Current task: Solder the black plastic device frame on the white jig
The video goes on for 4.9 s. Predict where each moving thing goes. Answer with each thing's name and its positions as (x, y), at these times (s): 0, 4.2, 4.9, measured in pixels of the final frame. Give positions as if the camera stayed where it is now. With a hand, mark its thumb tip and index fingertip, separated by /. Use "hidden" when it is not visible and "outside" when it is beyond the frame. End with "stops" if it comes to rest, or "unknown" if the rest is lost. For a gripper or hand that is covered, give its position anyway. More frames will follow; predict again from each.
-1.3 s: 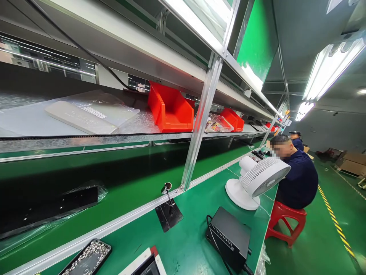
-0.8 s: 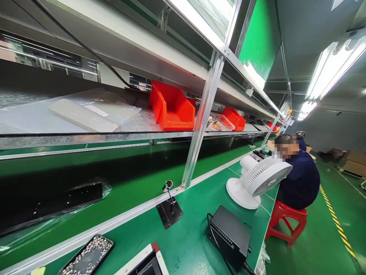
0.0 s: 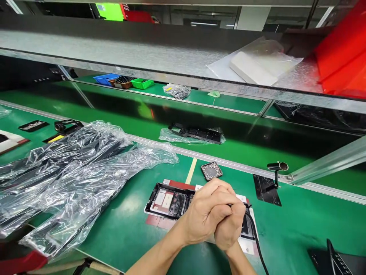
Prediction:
left hand: (231, 213)/(245, 207) (220, 213)/(235, 209) (220, 209)/(235, 202)
right hand: (230, 202)/(211, 212) (226, 195)/(217, 190) (231, 198)/(209, 205)

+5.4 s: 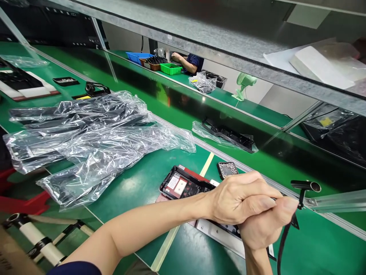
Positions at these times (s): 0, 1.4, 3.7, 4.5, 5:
right hand: (286, 197)/(249, 205) (289, 199)/(242, 200) unknown

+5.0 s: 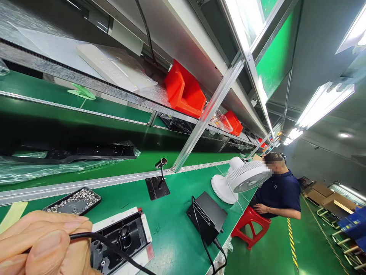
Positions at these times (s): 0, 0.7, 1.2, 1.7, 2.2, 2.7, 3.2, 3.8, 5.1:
yellow-handled soldering iron: hidden (46, 242) (55, 234) outside outside outside outside outside outside

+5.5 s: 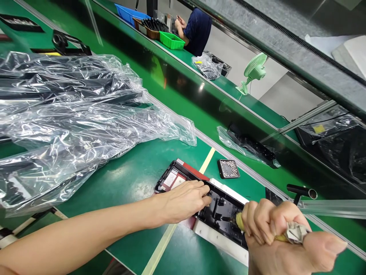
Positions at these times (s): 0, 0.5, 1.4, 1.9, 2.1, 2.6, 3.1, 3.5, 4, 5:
right hand: outside/(275, 235) outside/(275, 235) (359, 245)/(276, 235) (365, 247)/(277, 234) outside/(276, 234) outside/(278, 236) outside/(277, 236) outside/(278, 235) (359, 245)/(275, 234) (357, 241)/(275, 232)

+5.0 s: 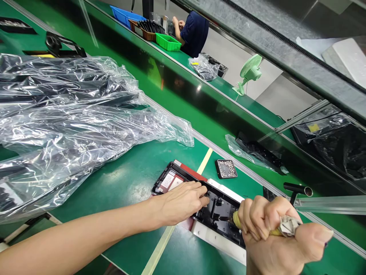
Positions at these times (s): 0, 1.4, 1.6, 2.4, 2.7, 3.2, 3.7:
yellow-handled soldering iron: (257, 224) (262, 227) (269, 227) (283, 222) (272, 211) (269, 209) (264, 200)
left hand: (197, 200)/(202, 204) (201, 201)/(206, 202) (201, 201)/(205, 202) (199, 200)/(205, 202) (195, 199)/(205, 203) (189, 202)/(205, 204) (195, 200)/(205, 204)
right hand: (346, 235)/(270, 230) (321, 218)/(277, 237) (332, 223)/(283, 238) (346, 218)/(318, 232) (346, 206)/(308, 217) (326, 199)/(296, 212) (310, 189)/(277, 202)

